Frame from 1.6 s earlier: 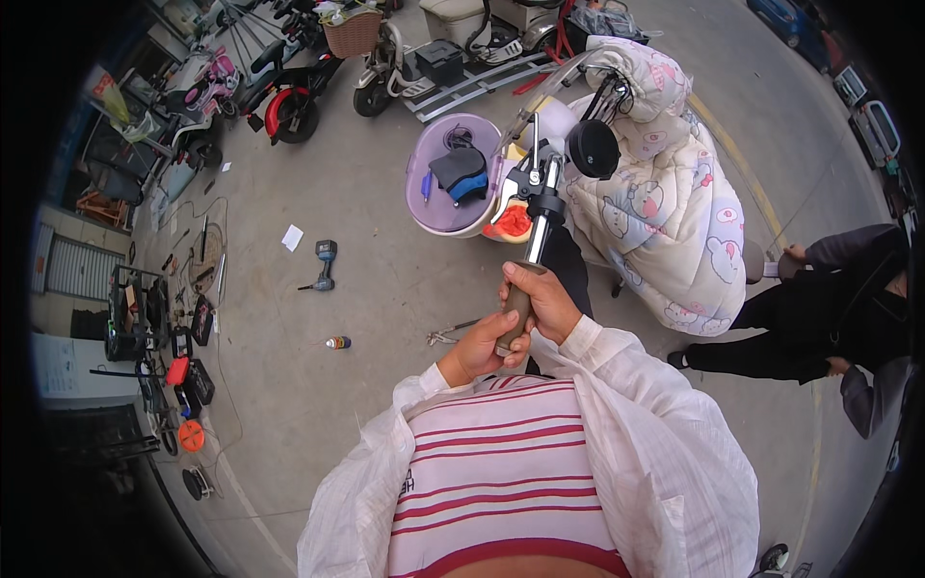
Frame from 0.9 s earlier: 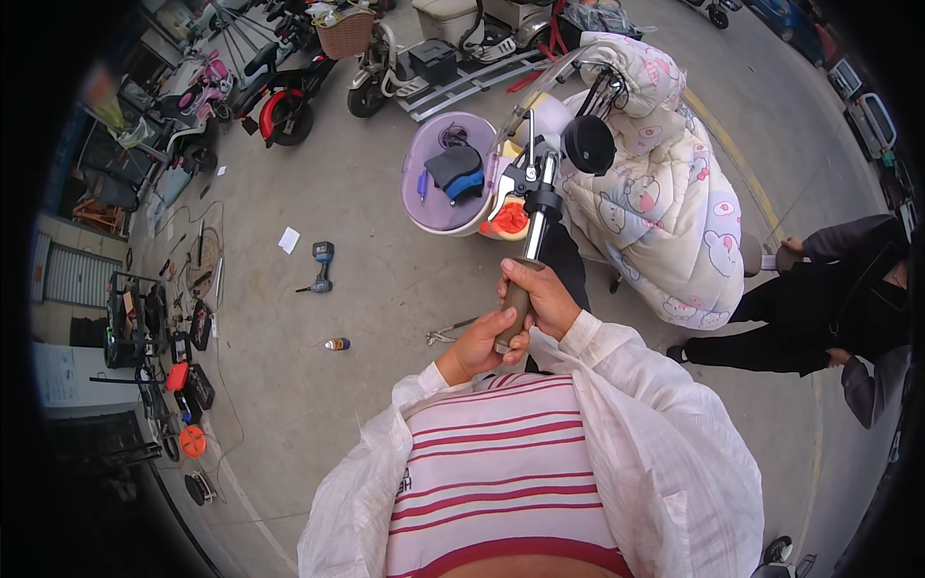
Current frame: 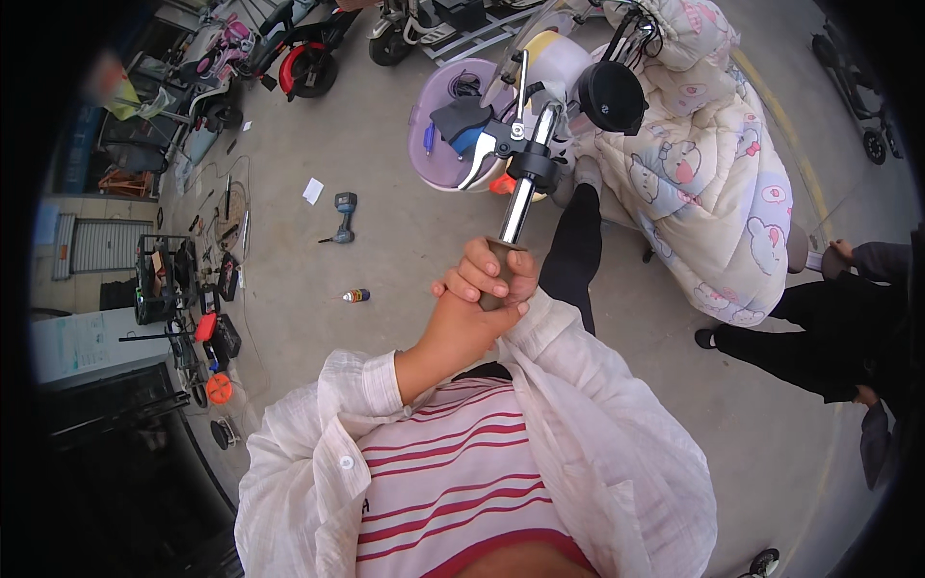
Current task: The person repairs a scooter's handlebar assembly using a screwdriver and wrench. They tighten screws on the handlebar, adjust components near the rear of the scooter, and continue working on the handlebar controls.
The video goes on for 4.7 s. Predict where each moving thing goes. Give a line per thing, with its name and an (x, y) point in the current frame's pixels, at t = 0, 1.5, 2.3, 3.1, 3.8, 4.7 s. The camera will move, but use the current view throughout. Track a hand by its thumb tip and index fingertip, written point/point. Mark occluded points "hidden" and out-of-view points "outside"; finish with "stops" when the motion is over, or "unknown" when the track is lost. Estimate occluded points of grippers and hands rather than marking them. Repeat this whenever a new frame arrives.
brown rubber handlebar grip: (497, 275) (494, 291) (481, 347) (443, 354) (491, 323) (449, 333)
left hand: (525, 306)/(504, 305) (513, 318)/(501, 312) (500, 361)/(494, 358) (466, 368)/(464, 335) (436, 334)/(479, 324) (445, 365)/(446, 338)
right hand: (522, 255)/(497, 273) (493, 259)/(494, 276) (475, 322)/(480, 337) (447, 400)/(441, 345) (512, 295)/(498, 301) (458, 310)/(445, 330)

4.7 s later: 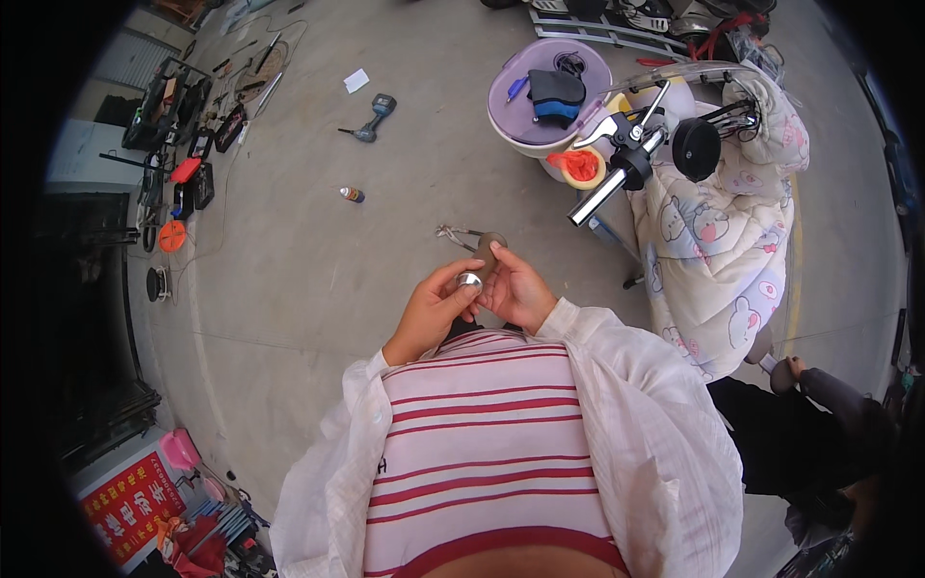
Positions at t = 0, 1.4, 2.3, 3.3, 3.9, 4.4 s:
brown rubber handlebar grip: (483, 260) (260, 175) (352, 89) (570, 69) (572, 68) (568, 57)
black and blue pouch: (556, 95) (556, 95) (556, 95) (585, 82) stops
left hand: (471, 286)/(480, 263) (217, 248)/(221, 245) (354, 102)/(361, 106) (554, 71)/(568, 60) (552, 70)/(574, 57) (531, 91)/(542, 93)
right hand: (496, 243)/(475, 256) (249, 178)/(261, 182) (445, 106)/(467, 98) (555, 94)/(580, 95) (495, 177)/(507, 190) (535, 255)/(554, 270)

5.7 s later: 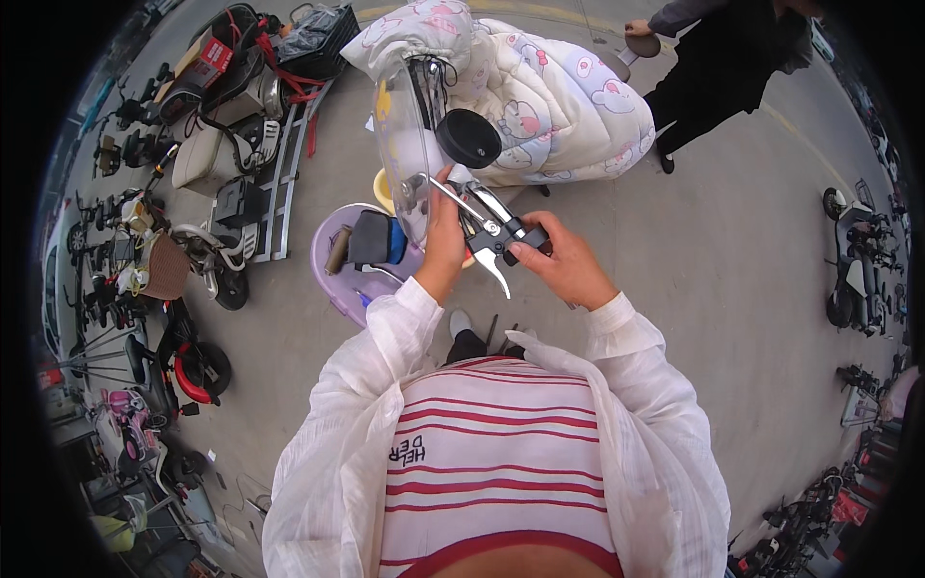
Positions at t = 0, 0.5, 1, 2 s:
left hand: (445, 184)/(453, 167) (445, 216)/(465, 206) (451, 233)/(462, 224) (443, 200)/(444, 172)
right hand: (515, 249)/(525, 225) (529, 272)/(528, 280) (550, 267)/(536, 285) (560, 261)/(540, 276)

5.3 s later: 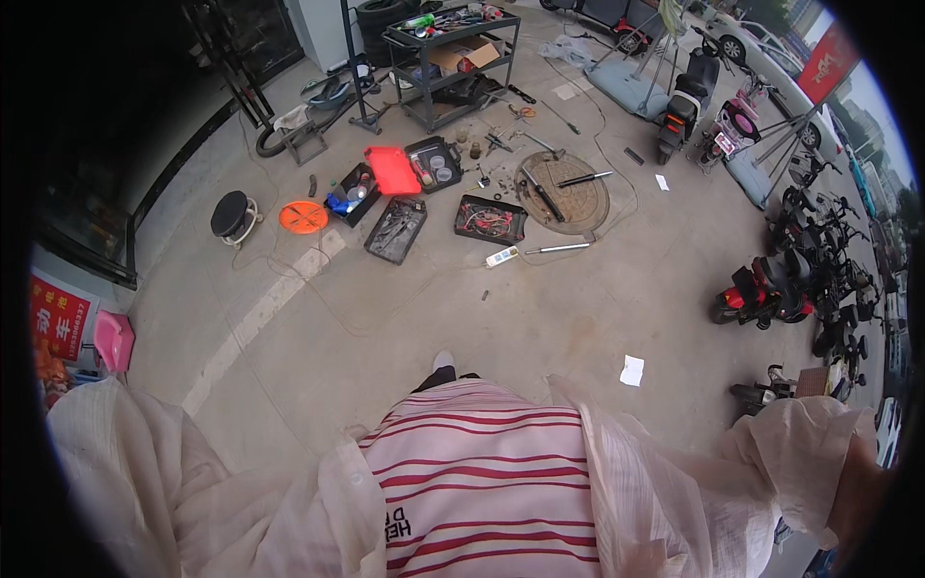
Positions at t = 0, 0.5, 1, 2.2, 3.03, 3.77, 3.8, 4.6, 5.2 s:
orange T-handle hex wrench: hidden hidden hidden (442, 26) (442, 26) (442, 26) (442, 26) (429, 6) (593, 63)
right hand: (734, 539)/(767, 420) (696, 197)/(668, 136) (787, 83)/(780, 60) (696, 17)/(695, 17) (585, 20)/(584, 23) (481, 18)/(476, 19) (475, 20)/(470, 20) (452, 16)/(449, 16) (596, 66)/(599, 71)

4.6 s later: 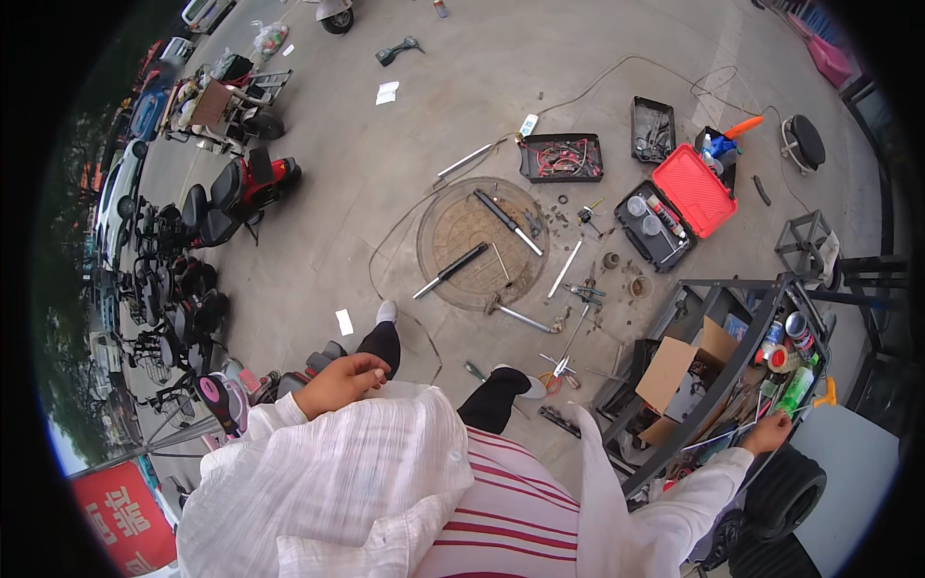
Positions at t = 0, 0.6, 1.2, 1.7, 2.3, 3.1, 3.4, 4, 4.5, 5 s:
orange T-handle hex wrench: (824, 397) (481, 194) outside outside outside outside outside outside stops
left hand: (381, 374)/(388, 372) (296, 85)/(306, 86) (300, 12)/(306, 14) outside outside outside outside outside outside outside
right hand: (783, 406)/(783, 411) (474, 156)/(466, 174) outside outside outside outside outside outside stops

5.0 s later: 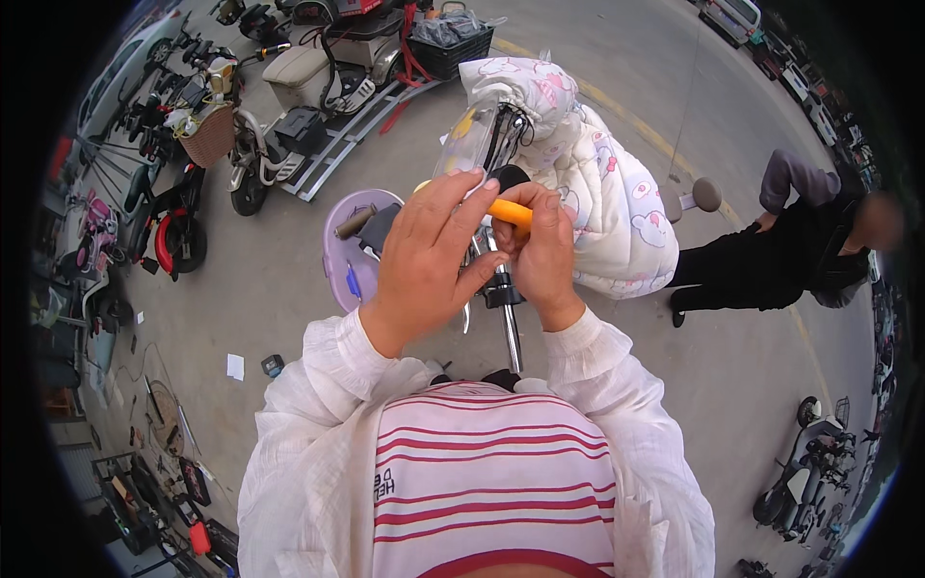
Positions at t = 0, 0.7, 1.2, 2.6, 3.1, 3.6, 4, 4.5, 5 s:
orange T-handle hex wrench: (509, 214) (515, 232) (498, 228) (516, 246) (542, 223) (522, 247) (526, 243) (526, 234) (510, 217)
left hand: (487, 247)/(492, 193) (518, 241)/(505, 229) (520, 242)/(492, 206) (473, 266)/(482, 255) (471, 261)/(481, 262) stops
right hand: (553, 188)/(500, 204) (511, 189)/(480, 232) (502, 176)/(462, 224) (550, 243)/(532, 236) (526, 249)/(536, 186) (543, 254)/(506, 254) (533, 274)/(494, 223) (550, 227)/(513, 213) (541, 246)/(506, 214)

